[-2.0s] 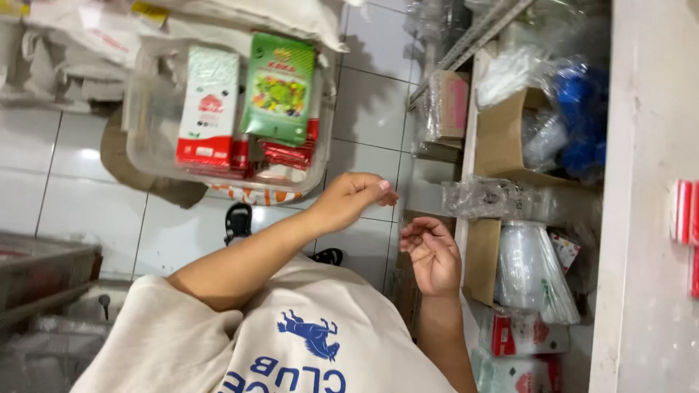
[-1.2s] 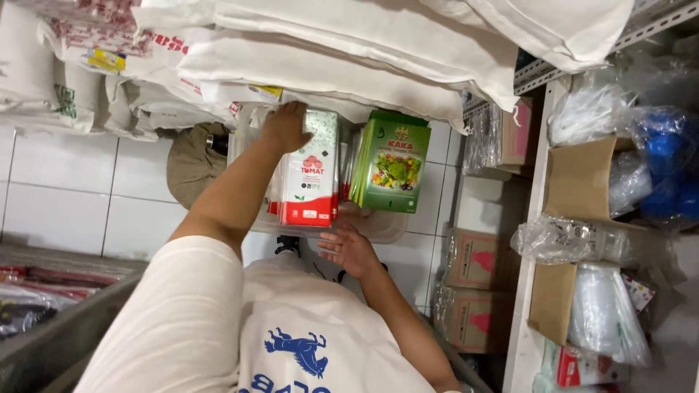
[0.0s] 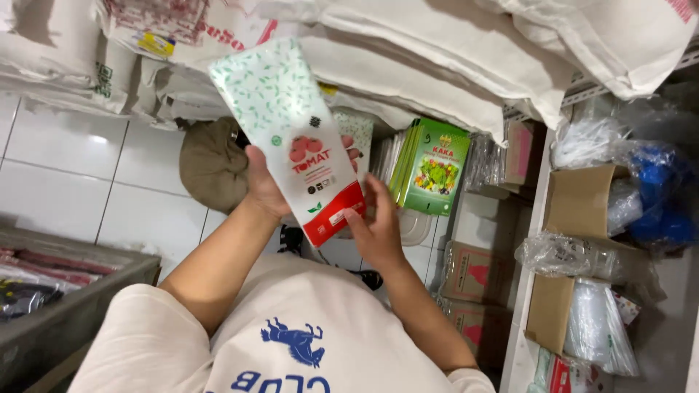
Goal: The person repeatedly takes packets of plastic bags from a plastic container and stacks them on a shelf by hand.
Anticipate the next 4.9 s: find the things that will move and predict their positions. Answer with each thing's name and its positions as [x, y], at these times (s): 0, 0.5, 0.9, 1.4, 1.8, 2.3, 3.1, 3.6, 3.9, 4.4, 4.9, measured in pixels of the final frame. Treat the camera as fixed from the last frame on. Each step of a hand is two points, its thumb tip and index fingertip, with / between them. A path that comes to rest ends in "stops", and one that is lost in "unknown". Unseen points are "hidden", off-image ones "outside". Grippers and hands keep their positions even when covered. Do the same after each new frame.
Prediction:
white and red TOMAT plastic bag packet: [295, 144] [338, 150] [388, 182] [441, 174] [634, 285] [676, 374] outside outside outside outside outside
left hand: [242, 149]/[333, 125] [290, 158]/[361, 140] [339, 196]/[378, 212] [397, 176]/[433, 168] [507, 349]/[554, 338] [610, 388]/[643, 378] outside outside outside outside outside
right hand: [349, 212]/[366, 182] [351, 218]/[395, 168] [393, 200]/[453, 137] [397, 249]/[455, 186] [615, 321]/[592, 243] outside/[634, 323] outside [687, 364]/[669, 342] outside outside outside

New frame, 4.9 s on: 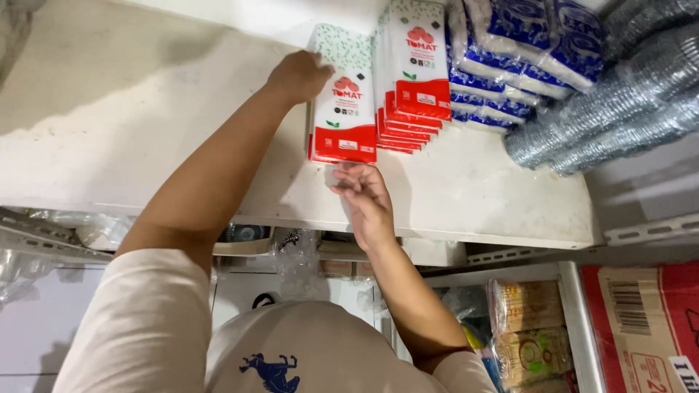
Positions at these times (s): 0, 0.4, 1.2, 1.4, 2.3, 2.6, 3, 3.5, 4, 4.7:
white and red TOMAT plastic bag packet: [345, 95] [310, 133] stops
left hand: [329, 63]/[316, 52] [293, 227]/[297, 199] outside outside outside outside outside outside outside outside
right hand: [348, 191]/[351, 171] [367, 263]/[353, 244] [365, 392]/[345, 388] outside outside outside outside outside outside outside

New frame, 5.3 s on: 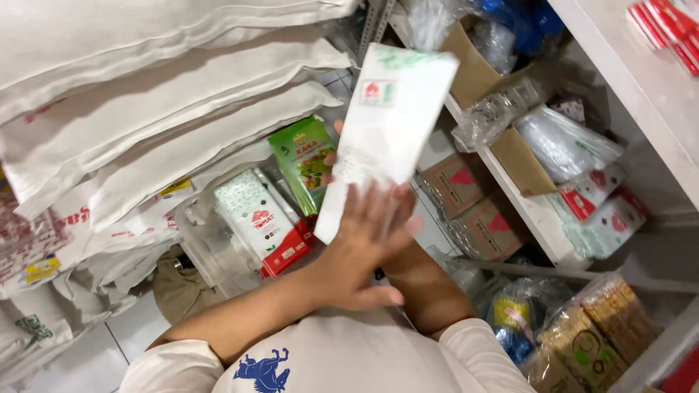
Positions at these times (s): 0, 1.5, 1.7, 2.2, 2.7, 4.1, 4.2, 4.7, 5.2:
white and red TOMAT plastic bag packet: [382, 147] [568, 169] [577, 144] [664, 86] outside outside stops
left hand: [394, 289]/[400, 217] [557, 147]/[550, 144] [579, 114]/[575, 110] [678, 42]/[672, 45] outside [559, 79]/[563, 77] [543, 94]/[546, 90] [470, 142]/[470, 134] [302, 193]/[304, 192]
right hand: [389, 187]/[372, 131] [549, 195]/[578, 149] [561, 190]/[554, 169] [641, 157]/[617, 158] outside [673, 128]/[672, 119] [663, 131]/[660, 121] [557, 139]/[550, 130] [359, 238]/[351, 241]

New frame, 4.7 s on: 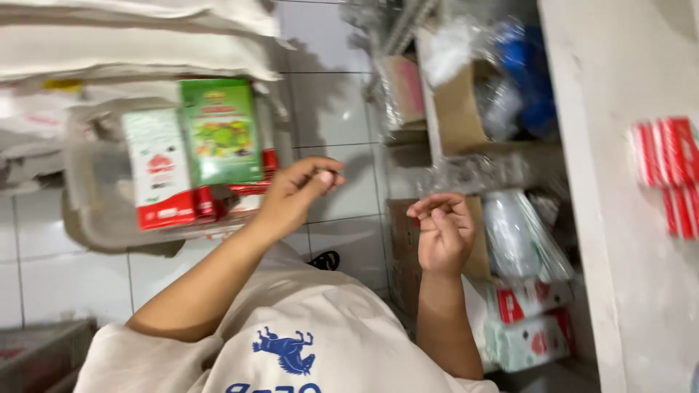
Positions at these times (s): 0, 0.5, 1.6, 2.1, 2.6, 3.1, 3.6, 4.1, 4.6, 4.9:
white and red TOMAT plastic bag packet: [159, 168] [159, 168] [117, 179] outside [26, 129] [256, 157] [454, 171] [581, 206] [609, 206] [668, 202]
left hand: [328, 175]/[340, 166] [161, 157]/[169, 157] [60, 154]/[120, 160] outside outside/[117, 115] [219, 162]/[291, 144] [474, 279]/[481, 206] [527, 266]/[554, 210] [601, 243]/[647, 173] [663, 231]/[679, 163]
right hand: [437, 212]/[434, 198] [227, 229]/[223, 228] [165, 215]/[166, 207] [23, 233]/outside [68, 239]/[58, 143] [219, 207]/[205, 121] [470, 183]/[426, 126] [618, 227]/[571, 153] [629, 227]/[616, 173] [637, 190]/[663, 176]

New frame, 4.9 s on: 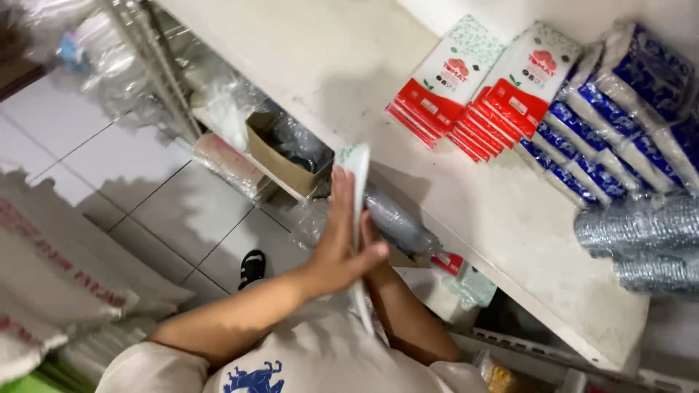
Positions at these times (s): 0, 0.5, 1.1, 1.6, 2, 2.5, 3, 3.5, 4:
white and red TOMAT plastic bag packet: [356, 229] [393, 126] [482, 70] [477, 59] [394, 20] stops
left hand: [381, 242]/[349, 177] [403, 51]/[412, 52] [486, 27]/[481, 24] [473, 16]/[468, 22] [416, 23]/[419, 31] [238, 200]/[248, 211] [118, 352]/[139, 353] outside outside
right hand: [351, 210]/[372, 165] [377, 188]/[371, 183] [473, 141]/[470, 138] [464, 124]/[471, 126] [445, 153]/[453, 146] [386, 197]/[386, 187] [270, 267]/[265, 258] outside outside

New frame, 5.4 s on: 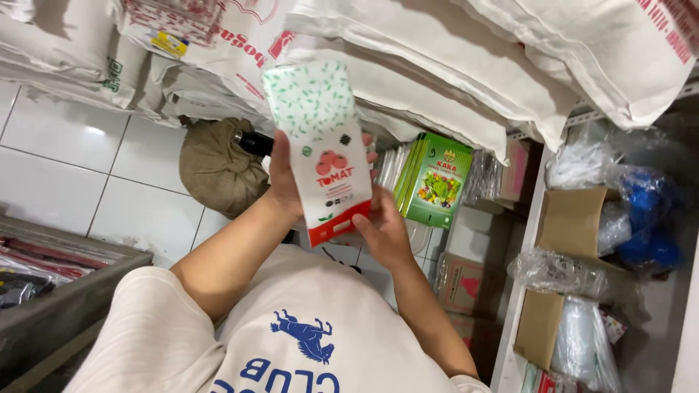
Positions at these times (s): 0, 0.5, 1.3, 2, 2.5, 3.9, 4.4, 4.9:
white and red TOMAT plastic bag packet: [323, 155] [367, 148] [376, 145] [473, 181] [458, 201] outside outside outside
left hand: [271, 129]/[355, 122] [316, 123]/[404, 128] [331, 125]/[417, 155] [427, 179]/[456, 123] [493, 155]/[507, 93] outside outside outside
right hand: [357, 217]/[361, 191] [376, 199]/[423, 149] [387, 164]/[455, 106] [528, 218]/[489, 135] [489, 216]/[460, 162] outside outside outside

